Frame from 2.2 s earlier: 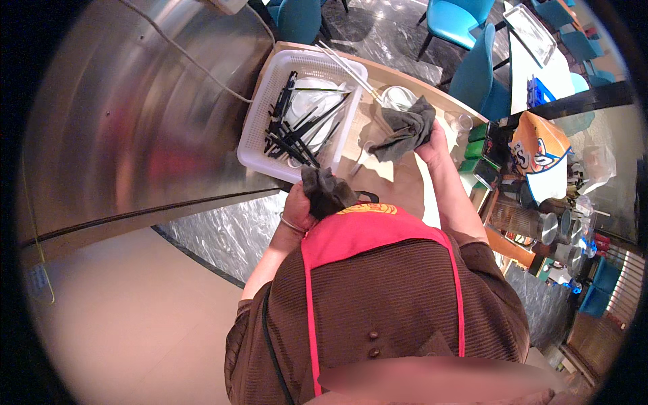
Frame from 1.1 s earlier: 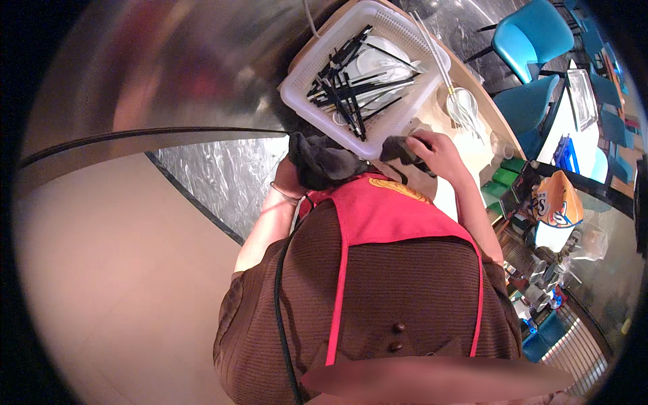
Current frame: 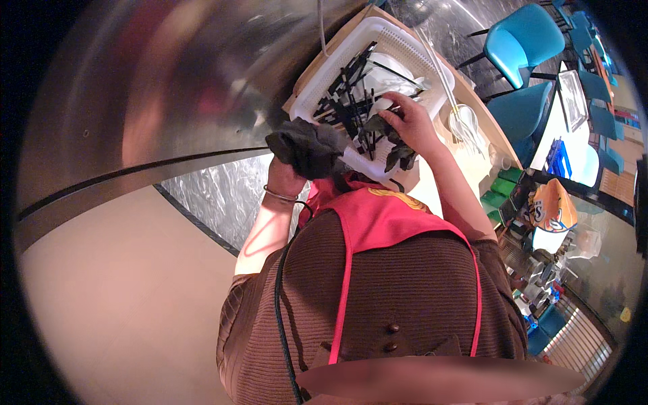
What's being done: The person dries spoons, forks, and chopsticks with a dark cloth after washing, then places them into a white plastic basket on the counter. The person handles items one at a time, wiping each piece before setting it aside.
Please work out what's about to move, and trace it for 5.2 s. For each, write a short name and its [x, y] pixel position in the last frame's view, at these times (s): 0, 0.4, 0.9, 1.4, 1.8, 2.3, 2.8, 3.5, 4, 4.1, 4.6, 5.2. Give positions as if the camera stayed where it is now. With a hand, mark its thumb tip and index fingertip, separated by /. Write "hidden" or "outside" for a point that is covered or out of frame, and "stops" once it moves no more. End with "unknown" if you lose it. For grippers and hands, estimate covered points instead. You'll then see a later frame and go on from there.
dark cloth: [307, 148] [340, 159] [396, 177] [428, 205] [448, 200] [442, 201] [446, 209] [424, 194] [412, 183] [415, 185] [357, 173] [307, 176]
dark grey cloth: [393, 142] [400, 151] [454, 174] [453, 208] [472, 182] [466, 185] [465, 205] [465, 185] [462, 182] [462, 177] [433, 165] [418, 144]
white soup spoon: [383, 106] [407, 123] [415, 133] [443, 211] [467, 187] [476, 177] [459, 187] [476, 140] [469, 128] [469, 128] [469, 128] hidden
left hand: [288, 139]/[301, 125] [373, 161]/[378, 143] [394, 166]/[400, 167] [426, 213]/[422, 209] [448, 208]/[440, 203] [444, 206]/[433, 204] [462, 187]/[458, 181] [430, 171]/[429, 170] [408, 190]/[413, 164] [406, 192]/[414, 168] [324, 159]/[350, 147] [278, 158]/[312, 144]
right hand: [381, 114]/[383, 97] [407, 129]/[411, 115] [486, 162]/[476, 152] [453, 210]/[451, 191] [475, 187]/[477, 176] [477, 192]/[470, 185] [460, 214]/[457, 205] [481, 164]/[478, 166] [484, 168]/[480, 162] [482, 166]/[480, 159] [438, 141]/[430, 134] [397, 95]/[397, 89]

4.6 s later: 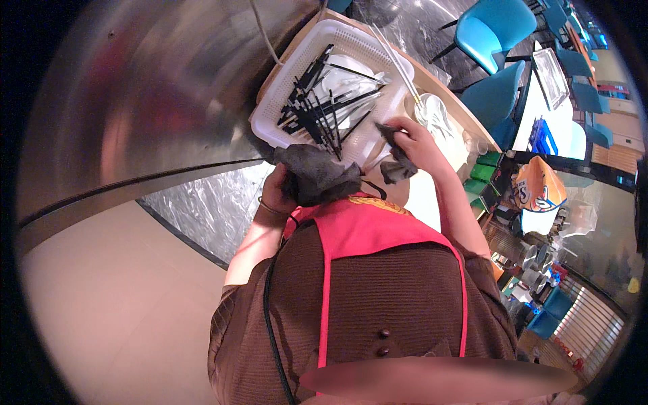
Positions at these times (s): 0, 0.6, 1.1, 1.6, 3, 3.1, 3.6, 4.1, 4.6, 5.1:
dark cloth: [316, 173] [269, 182] [258, 177] [262, 187] [269, 191] [269, 190] [262, 189] [260, 187] [279, 173] [277, 167]
dark grey cloth: [397, 157] [385, 139] [387, 133] [403, 119] [393, 115] [393, 116] [389, 114] [380, 133] [393, 110] [379, 136]
left hand: [282, 163]/[308, 149] [240, 167]/[271, 150] [224, 165]/[256, 151] [227, 175]/[264, 160] [240, 177]/[277, 166] [241, 175]/[277, 165] [239, 174]/[271, 163] [236, 175]/[265, 163] [250, 169]/[276, 157] [282, 178]/[288, 157]
right hand: [399, 131]/[390, 126] [358, 93]/[358, 87] [369, 102]/[370, 102] [367, 103]/[368, 102] [356, 96]/[352, 84] [354, 95]/[353, 86] [341, 84]/[348, 86] [365, 73]/[365, 73] [345, 89]/[357, 86] [368, 102]/[372, 104]

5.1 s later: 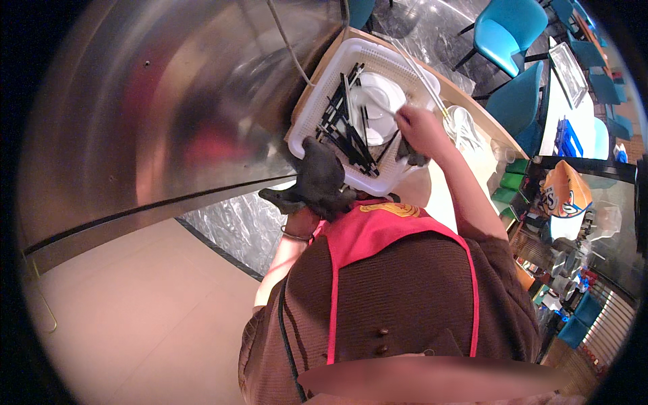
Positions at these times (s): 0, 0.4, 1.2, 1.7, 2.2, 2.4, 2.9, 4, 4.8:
dark cloth: [316, 184] [382, 189] [431, 184] [429, 203] [435, 209] [434, 207] [440, 203] [434, 206] [409, 187]
dark grey cloth: [411, 152] [439, 215] [445, 178] [477, 197] [457, 220] [458, 216] [466, 209] [469, 193] [465, 177]
white soup spoon: [371, 101] [407, 197] [428, 148] [443, 169] [452, 206] [453, 200] [457, 197] [493, 179] [468, 137]
left hand: [321, 195]/[325, 175] [380, 198]/[389, 191] [438, 193]/[443, 185] [430, 205]/[439, 206] [432, 221]/[431, 216] [431, 215]/[424, 215] [434, 213]/[435, 205] [432, 214]/[438, 208] [409, 182]/[405, 185]
right hand: [399, 120]/[402, 121] [436, 206]/[430, 198] [444, 208]/[442, 204] [511, 183]/[499, 175] [461, 213]/[456, 199] [469, 201]/[468, 190] [477, 199]/[475, 189] [480, 196]/[475, 195] [471, 198]/[478, 185]

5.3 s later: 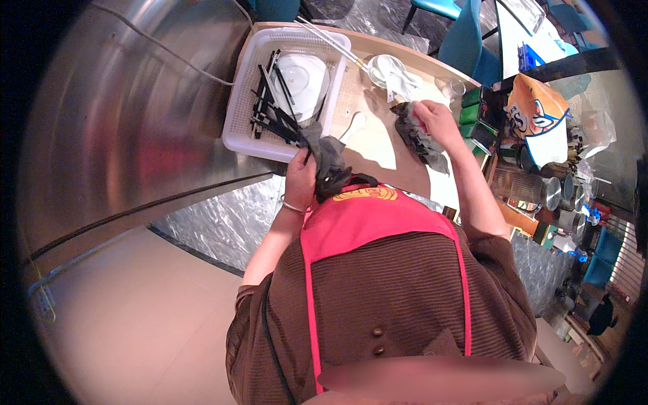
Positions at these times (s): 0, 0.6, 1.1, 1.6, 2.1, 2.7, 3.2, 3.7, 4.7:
dark cloth: [327, 162] [311, 171] [310, 174] [254, 204] [244, 201] [243, 194] hidden hidden [241, 181]
bunch of black chopsticks: hidden hidden hidden [284, 92] [290, 89] [307, 86] [299, 91] [304, 99] [272, 69]
left hand: [317, 154]/[324, 147] [300, 173]/[307, 165] [301, 174]/[307, 163] [238, 202]/[251, 184] [233, 199]/[245, 180] [226, 193]/[243, 176] unknown
right hand: [414, 104]/[415, 118] [406, 84]/[416, 85] [403, 78]/[406, 74] [299, 115]/[302, 109] [299, 98]/[292, 96] [271, 104]/[276, 96] [287, 68]/[297, 62] [273, 89]/[286, 81] [263, 40]/[272, 48]

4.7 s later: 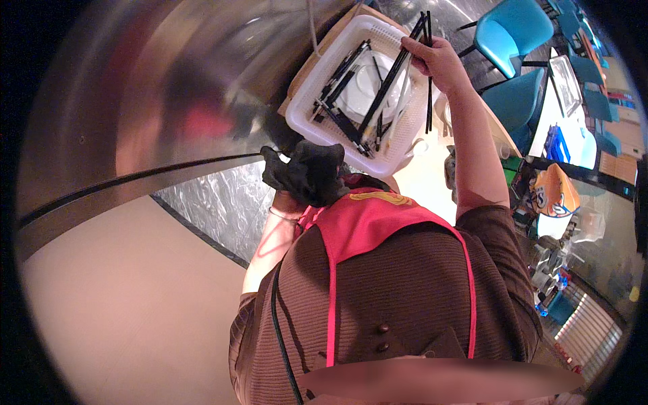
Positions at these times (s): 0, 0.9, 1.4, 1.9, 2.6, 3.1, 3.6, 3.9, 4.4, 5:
dark cloth: [306, 172] [391, 177] [408, 162] [390, 154] [415, 170] [415, 167] [402, 163] [406, 172] [416, 185] [410, 165]
bunch of black chopsticks: [395, 73] [403, 122] [402, 112] [374, 116] [444, 135] [448, 134] [431, 122] [442, 136] [452, 142] [432, 118]
pair of white chopsticks: [397, 89] [465, 176] [442, 180] [456, 178] [452, 159] [455, 137] [444, 130] [460, 152] [462, 157] [453, 129]
black chopstick: hidden hidden hidden hidden [464, 147] [467, 143] [483, 143] [478, 164] [481, 158] [460, 164]
left hand: [306, 162]/[321, 152] [388, 181]/[395, 177] [417, 166]/[419, 161] [387, 148]/[393, 140] [419, 184]/[428, 177] [423, 183]/[427, 179] [409, 175]/[415, 171] [409, 184]/[416, 183] [420, 176]/[426, 181] [415, 176]/[424, 169]
right hand: [402, 40]/[403, 52] [487, 115]/[479, 127] [421, 189]/[419, 189] [445, 163]/[434, 171] [487, 127]/[476, 123] [471, 130]/[463, 132] [491, 132]/[480, 129] [487, 133]/[477, 125] [478, 136]/[472, 137] [454, 148]/[449, 148]

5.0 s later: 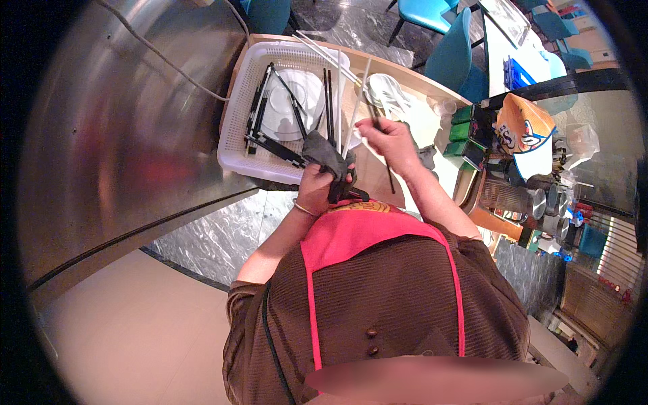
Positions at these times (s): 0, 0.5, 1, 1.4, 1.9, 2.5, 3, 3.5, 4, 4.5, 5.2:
dark cloth: [329, 162] [310, 160] [288, 170] [274, 161] [262, 167] [258, 184] [251, 190] [251, 191] [250, 197] [253, 196] [257, 197]
bunch of black chopsticks: [329, 109] [291, 109] [248, 119] [230, 116] [221, 126] [219, 144] [212, 150] [213, 154] [213, 161] [216, 161] [224, 159]
pair of white chopsticks: [355, 109] [368, 151] [291, 160] [285, 153] [316, 87] [319, 67] stops
black chopstick: [381, 140] [380, 137] [357, 176] [363, 166] [370, 139] [363, 115] [377, 127] [341, 119] [337, 119] [339, 123] [323, 136]
left hand: [338, 170]/[345, 160] [319, 163]/[319, 151] [268, 158]/[285, 152] [267, 152]/[274, 149] [260, 162]/[257, 152] [256, 182]/[256, 169] [257, 192]/[250, 182] [260, 195]/[252, 185] [257, 198]/[255, 194] [263, 202]/[257, 193] [249, 197]/[255, 191]
right hand: [364, 127]/[363, 129] [360, 125]/[360, 135] [345, 184]/[343, 183] [345, 170]/[343, 179] [353, 124]/[351, 134] [346, 94]/[345, 104] [359, 104]/[359, 112] [320, 131]/[320, 130] [319, 143]/[322, 142] [317, 147]/[321, 145] [336, 150]/[330, 137]

